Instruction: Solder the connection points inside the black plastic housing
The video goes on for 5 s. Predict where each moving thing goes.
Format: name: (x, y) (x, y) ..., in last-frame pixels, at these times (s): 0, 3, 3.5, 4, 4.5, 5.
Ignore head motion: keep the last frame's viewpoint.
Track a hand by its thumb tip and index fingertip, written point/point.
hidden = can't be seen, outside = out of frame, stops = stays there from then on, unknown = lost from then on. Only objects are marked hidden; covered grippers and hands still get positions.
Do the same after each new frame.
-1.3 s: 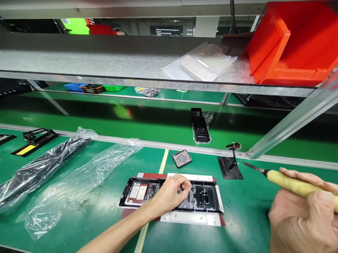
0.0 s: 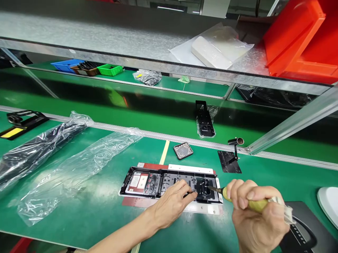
soldering iron with yellow handle: (248, 202) (215, 189) (212, 192) stops
left hand: (185, 197)/(198, 194) (188, 150)/(186, 151) (187, 166)/(189, 167) (195, 180)/(195, 183) (189, 179)/(196, 181) (190, 177)/(195, 177)
right hand: (272, 201)/(253, 202) (211, 180)/(208, 192) (214, 179)/(212, 190) stops

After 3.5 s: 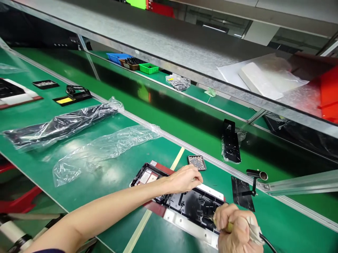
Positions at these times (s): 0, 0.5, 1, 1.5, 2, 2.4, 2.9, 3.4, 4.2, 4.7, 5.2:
soldering iron with yellow handle: (230, 226) (232, 226) (232, 226) (232, 226) (232, 228) (232, 229) (233, 230) (232, 231) (231, 231) (231, 231) (233, 232)
left hand: (199, 182)/(201, 184) (205, 201)/(204, 204) (199, 197)/(205, 202) (200, 195)/(206, 198) (195, 160)/(193, 163) (198, 162)/(194, 164) (184, 187)/(186, 191) (185, 204)/(184, 208) (176, 206)/(185, 206) (191, 166)/(189, 170) (197, 163)/(195, 166)

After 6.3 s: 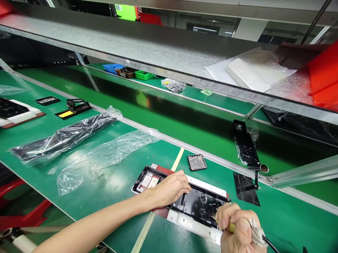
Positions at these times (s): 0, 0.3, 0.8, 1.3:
left hand: (189, 190)/(191, 195) (185, 192)/(191, 191) (183, 191)/(190, 190) (188, 198)/(192, 195)
right hand: (241, 216)/(234, 225) (240, 215)/(233, 223) (238, 213)/(232, 222) (236, 208)/(230, 219)

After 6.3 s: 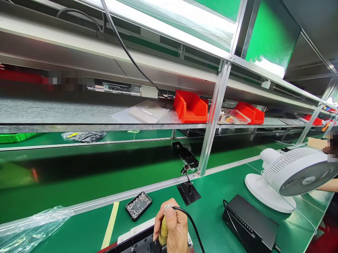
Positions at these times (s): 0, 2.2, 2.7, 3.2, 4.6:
soldering iron with yellow handle: (164, 228) (164, 235) (164, 235) (161, 230) (155, 224)
right hand: (168, 205)/(157, 226) (169, 199)/(164, 225) (171, 199)/(166, 223) (168, 199)/(165, 225) (158, 200)/(155, 221)

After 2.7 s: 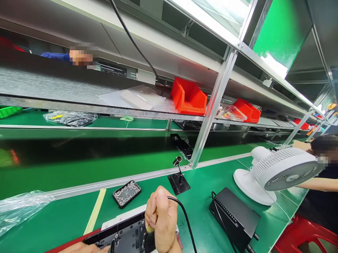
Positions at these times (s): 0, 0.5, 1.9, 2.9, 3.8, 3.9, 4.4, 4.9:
soldering iron with yellow handle: (151, 224) (147, 220) (141, 213) (144, 212) stops
right hand: (160, 189)/(153, 213) (157, 189)/(152, 214) (146, 189)/(142, 210) (144, 191)/(128, 202) (144, 191)/(134, 207) (143, 191)/(137, 209) stops

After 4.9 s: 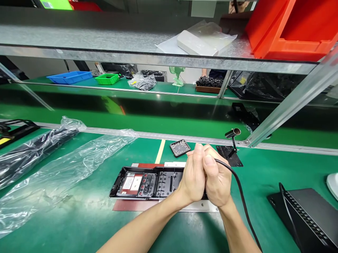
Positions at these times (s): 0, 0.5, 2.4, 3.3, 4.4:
soldering iron with yellow handle: (205, 176) (206, 175) (208, 177) (199, 177) (193, 176)
left hand: (201, 153)/(210, 161) (201, 151)/(214, 164) (209, 169)/(209, 150) (175, 187)/(174, 181) (182, 210)/(173, 198)
right hand: (205, 157)/(197, 170) (208, 157)/(201, 172) (209, 159)/(198, 172) (210, 157)/(204, 175) (206, 159)/(200, 175)

